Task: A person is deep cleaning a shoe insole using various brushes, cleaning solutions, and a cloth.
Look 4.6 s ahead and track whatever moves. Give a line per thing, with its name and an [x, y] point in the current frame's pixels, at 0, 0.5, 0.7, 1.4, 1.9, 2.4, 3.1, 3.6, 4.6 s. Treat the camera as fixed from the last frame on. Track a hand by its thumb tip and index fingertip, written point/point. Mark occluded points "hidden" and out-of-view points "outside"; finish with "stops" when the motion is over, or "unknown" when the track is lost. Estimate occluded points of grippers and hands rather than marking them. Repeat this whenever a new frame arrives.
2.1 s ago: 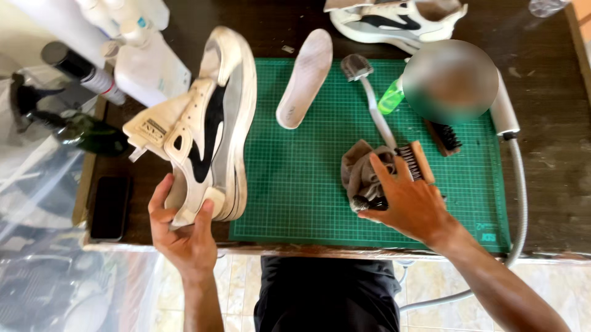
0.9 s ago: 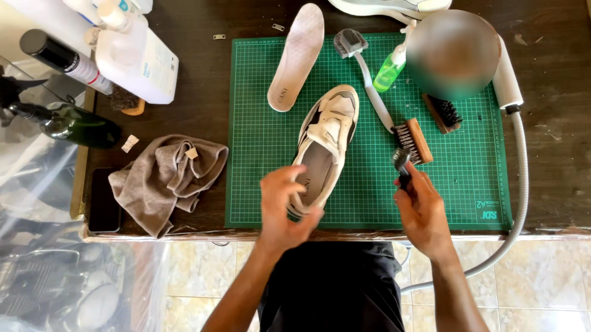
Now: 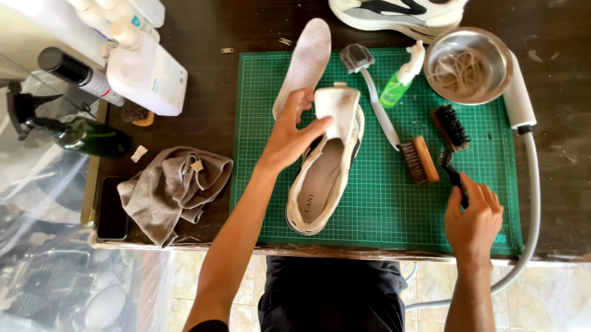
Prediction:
white and black sneaker: [325, 164] [265, 156] [214, 135] [220, 132] stops
beige shoe insole: [305, 65] [305, 65] [306, 72] [341, 156] [342, 147] [337, 158] stops
small bright green spray bottle: [400, 82] [400, 82] [400, 82] [400, 82] [400, 82] [411, 127] [389, 216] [404, 65] [401, 69]
dark wooden brush with black bristles: [450, 127] [450, 127] [450, 127] [450, 127] [450, 127] [450, 127] [450, 127] [450, 127] [494, 56]
left hand: [334, 125]/[320, 97] [235, 151]/[245, 142] [186, 126]/[194, 116] [353, 202]/[344, 186] [324, 194]/[332, 181] [316, 209]/[309, 194] [330, 209]/[312, 180] [329, 218]/[314, 218] [327, 215]/[324, 212]
right hand: [461, 190]/[464, 175] [347, 145]/[351, 126] [281, 142]/[286, 110] [407, 197]/[412, 175] [440, 145]/[467, 122] [399, 97]/[389, 88] [351, 192]/[363, 208] [399, 35]/[417, 33] [508, 51]/[523, 46]

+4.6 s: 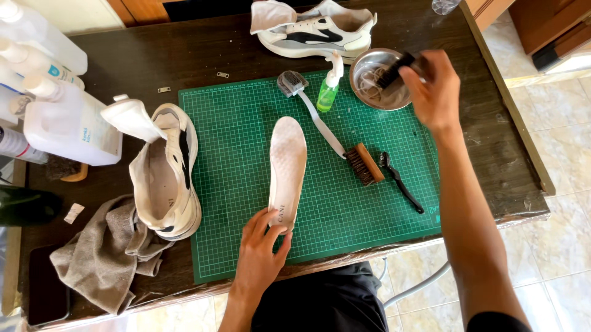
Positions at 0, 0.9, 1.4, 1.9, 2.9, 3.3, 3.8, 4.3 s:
beige shoe insole: [287, 173] [280, 177] [272, 184] [275, 180] [278, 187] [276, 177] [283, 174] [275, 190]
dark wooden brush with black bristles: [397, 72] [383, 79] [283, 160] [285, 145] [282, 165] [287, 180] [301, 154] [294, 177]
left hand: [290, 234]/[287, 231] [271, 232]/[269, 231] [268, 225]/[269, 224] [268, 223]/[270, 220] [278, 219]/[274, 217] [274, 216]/[272, 205] [281, 213]/[271, 205] [273, 223]/[265, 209]
right hand: [406, 67]/[415, 62] [390, 89]/[384, 67] [276, 176]/[273, 159] [287, 171]/[281, 134] [278, 176]/[284, 170] [281, 198]/[280, 179] [292, 167]/[302, 145] [284, 197]/[290, 179]

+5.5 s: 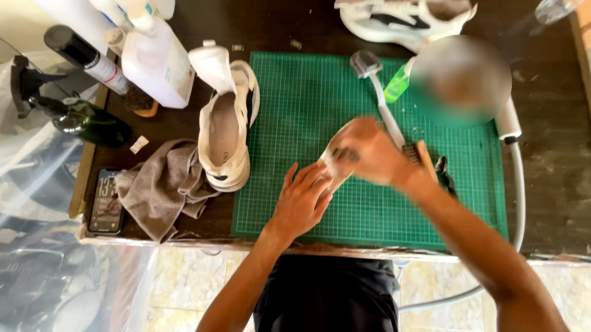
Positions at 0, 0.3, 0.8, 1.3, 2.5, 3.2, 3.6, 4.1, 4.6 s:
beige shoe insole: [333, 166] [337, 161] [339, 158] [340, 156] [339, 157] [317, 175] [315, 133] [324, 140] [324, 143]
dark wooden brush with black bristles: [346, 153] [356, 133] [366, 154] [370, 143] [361, 154] [386, 152] [368, 152] [317, 150] [318, 141]
left hand: [332, 195]/[332, 181] [332, 194]/[328, 181] [332, 193]/[327, 180] [332, 193]/[327, 181] [331, 196]/[324, 188] [307, 177]/[316, 165] [317, 185]/[305, 166] [319, 200]/[310, 180] [318, 190]/[312, 176]
right hand: [326, 162]/[334, 150] [338, 140]/[348, 131] [353, 168]/[362, 154] [349, 157]/[358, 140] [343, 170]/[355, 161] [373, 172]/[391, 130] [350, 176]/[367, 145] [309, 170]/[311, 147] [307, 164]/[315, 136]

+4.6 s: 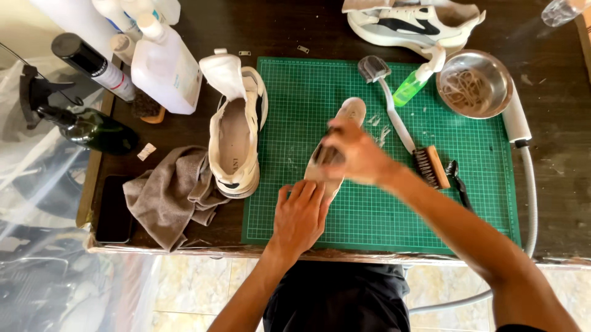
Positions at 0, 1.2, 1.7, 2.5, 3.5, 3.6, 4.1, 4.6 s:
beige shoe insole: [334, 152] [337, 150] [337, 148] [323, 151] [328, 156] [329, 151] [325, 161] [326, 160]
dark wooden brush with black bristles: [329, 150] [353, 110] [346, 119] [339, 155] [341, 122] [350, 108] [351, 131] [352, 128]
left hand: [330, 200]/[323, 186] [326, 198]/[326, 168] [346, 178]/[333, 158] [330, 185]/[320, 166] [333, 184]/[328, 154] [334, 184]/[328, 153] [335, 170]/[328, 148] [334, 170]/[329, 146]
right hand: [317, 174]/[325, 145] [337, 133]/[352, 105] [340, 138]/[345, 112] [329, 179]/[330, 151] [332, 140]/[338, 117] [342, 126]/[351, 103] [340, 150]/[348, 126] [345, 151]/[351, 125]

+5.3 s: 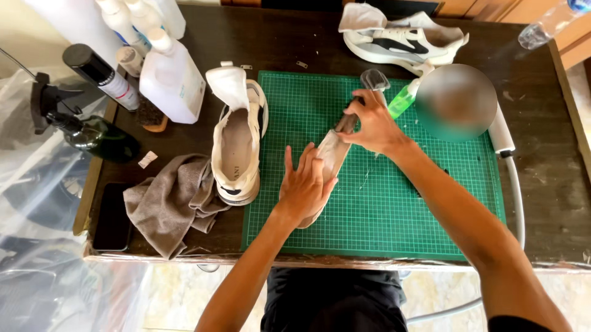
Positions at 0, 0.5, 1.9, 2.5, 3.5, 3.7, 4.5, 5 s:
dark wooden brush with black bristles: [350, 120] [345, 142] [350, 122] [335, 157] [356, 133] [352, 136] [322, 167] [347, 148]
left hand: [336, 181]/[321, 168] [338, 179]/[324, 151] [340, 182]/[325, 154] [341, 180]/[326, 156] [318, 135]/[321, 129] [321, 119]/[335, 117] [331, 124]/[340, 121] [333, 134]/[341, 121]
right hand: [340, 135]/[348, 113] [337, 165]/[344, 140] [336, 137]/[345, 118] [327, 172]/[331, 156] [348, 154]/[359, 120] [342, 155]/[353, 122] [312, 184]/[317, 163] [334, 193]/[333, 167]

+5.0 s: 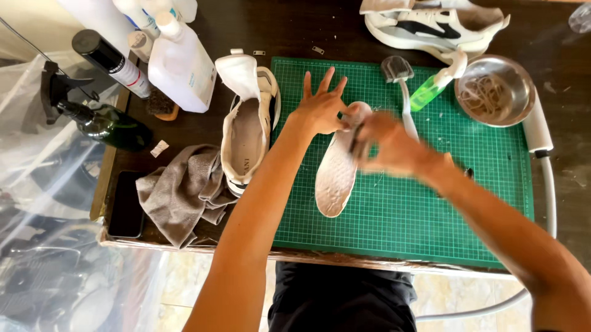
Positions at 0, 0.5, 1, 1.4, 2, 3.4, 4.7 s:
beige shoe insole: [340, 160] [341, 159] [342, 159] [340, 157] [342, 153] [361, 160] [352, 177]
dark wooden brush with black bristles: [361, 143] [371, 127] [376, 133] [370, 142] [326, 185] [436, 184] [383, 191]
left hand: [347, 126]/[356, 113] [347, 128]/[352, 115] [348, 128]/[353, 114] [350, 126]/[357, 109] [350, 126]/[357, 110] [323, 117]/[327, 113] [346, 195]/[350, 168]
right hand: [344, 191]/[345, 163] [364, 146]/[374, 117] [364, 150]/[368, 120] [359, 156]/[364, 129] [314, 204]/[321, 180] [418, 202]/[439, 179] [364, 207]/[372, 187]

